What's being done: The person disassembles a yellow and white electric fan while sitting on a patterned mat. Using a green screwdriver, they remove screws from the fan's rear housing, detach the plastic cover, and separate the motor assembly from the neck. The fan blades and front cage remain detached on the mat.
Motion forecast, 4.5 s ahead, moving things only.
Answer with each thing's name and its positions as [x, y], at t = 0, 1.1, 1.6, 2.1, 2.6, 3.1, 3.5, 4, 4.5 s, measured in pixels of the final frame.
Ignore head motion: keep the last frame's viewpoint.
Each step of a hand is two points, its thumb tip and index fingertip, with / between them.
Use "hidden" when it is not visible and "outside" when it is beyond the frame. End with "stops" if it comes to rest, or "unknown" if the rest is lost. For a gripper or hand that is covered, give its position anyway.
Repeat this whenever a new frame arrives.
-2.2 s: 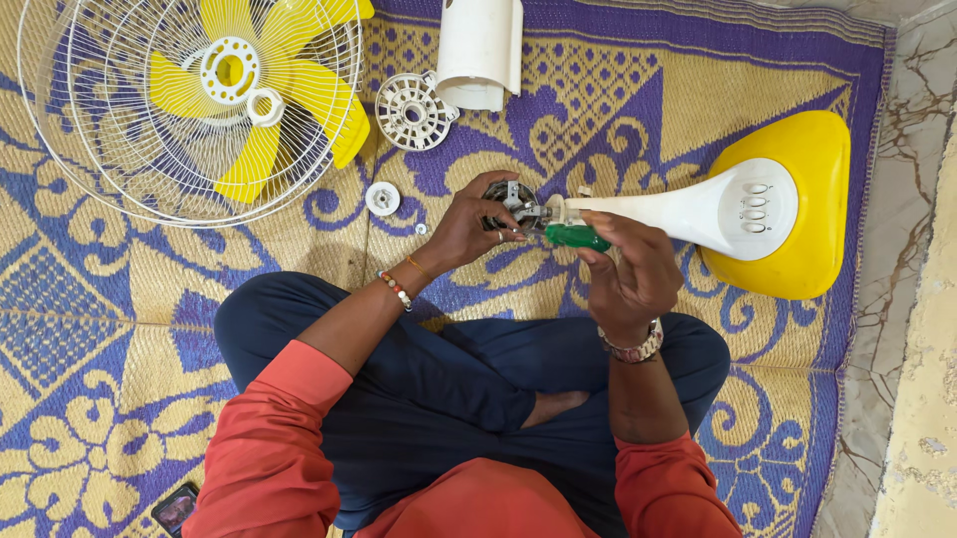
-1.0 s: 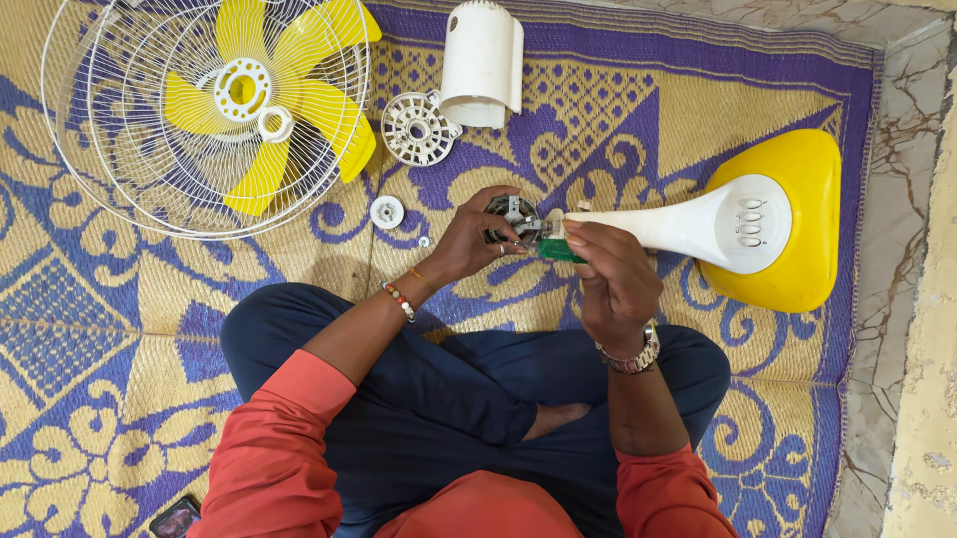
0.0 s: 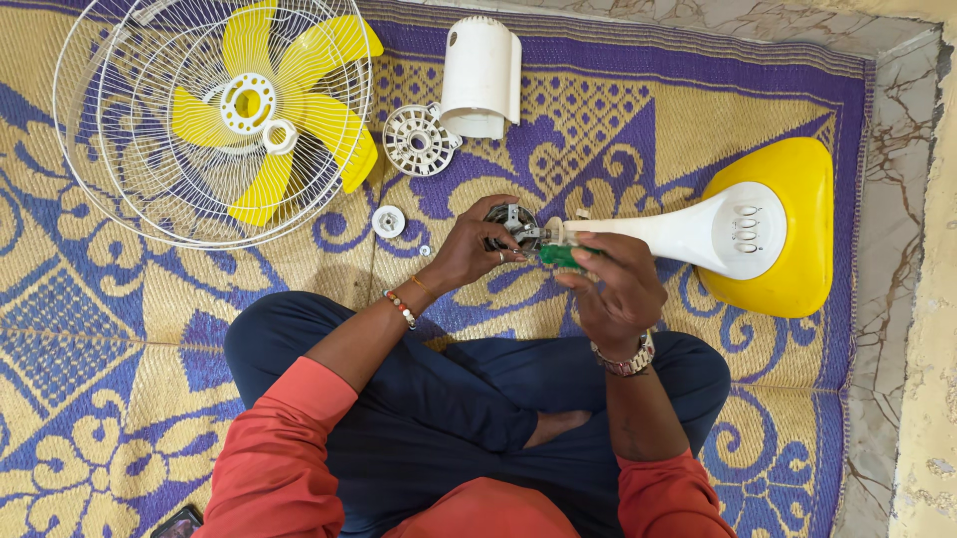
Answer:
green-handled screwdriver: [556, 256] [558, 256] [556, 255] [557, 258] [558, 261] [561, 258] [570, 255] [600, 225] [569, 238]
right hand: [560, 268]/[579, 254] [557, 271]/[572, 253] [559, 271]/[573, 255] [555, 272]/[580, 257] [558, 267]/[582, 251] [567, 261]/[582, 248] [584, 263]/[593, 234] [573, 220]/[588, 200] [546, 260]/[557, 221]

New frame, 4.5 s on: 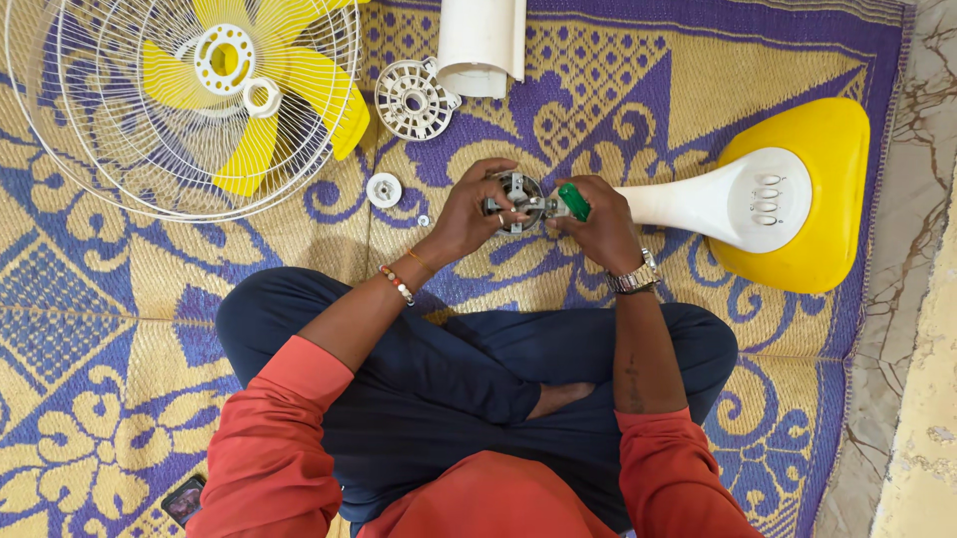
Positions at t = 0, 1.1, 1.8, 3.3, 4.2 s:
green-handled screwdriver: [571, 202] [572, 204] [574, 203] [598, 228] [593, 220]
left hand: [525, 221]/[509, 211] [445, 211]/[456, 219] [407, 187]/[406, 177] [509, 260]/[514, 192] [510, 265]/[515, 195]
right hand: [547, 226]/[559, 183] [545, 222]/[556, 181] [548, 222]/[559, 181] [590, 237]/[628, 214] [580, 220]/[631, 210]

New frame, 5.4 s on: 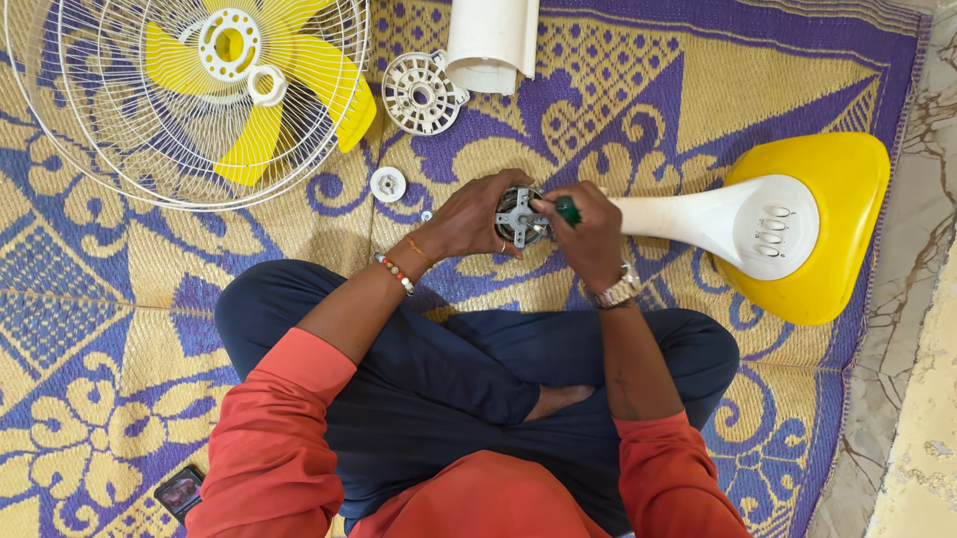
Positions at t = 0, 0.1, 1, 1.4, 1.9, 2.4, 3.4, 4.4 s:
green-handled screwdriver: [565, 209] [554, 210] [543, 212] [541, 214] stops
right hand: [535, 201]/[549, 199] [523, 207]/[542, 201] [520, 212]/[534, 199] [525, 207]/[532, 194] stops

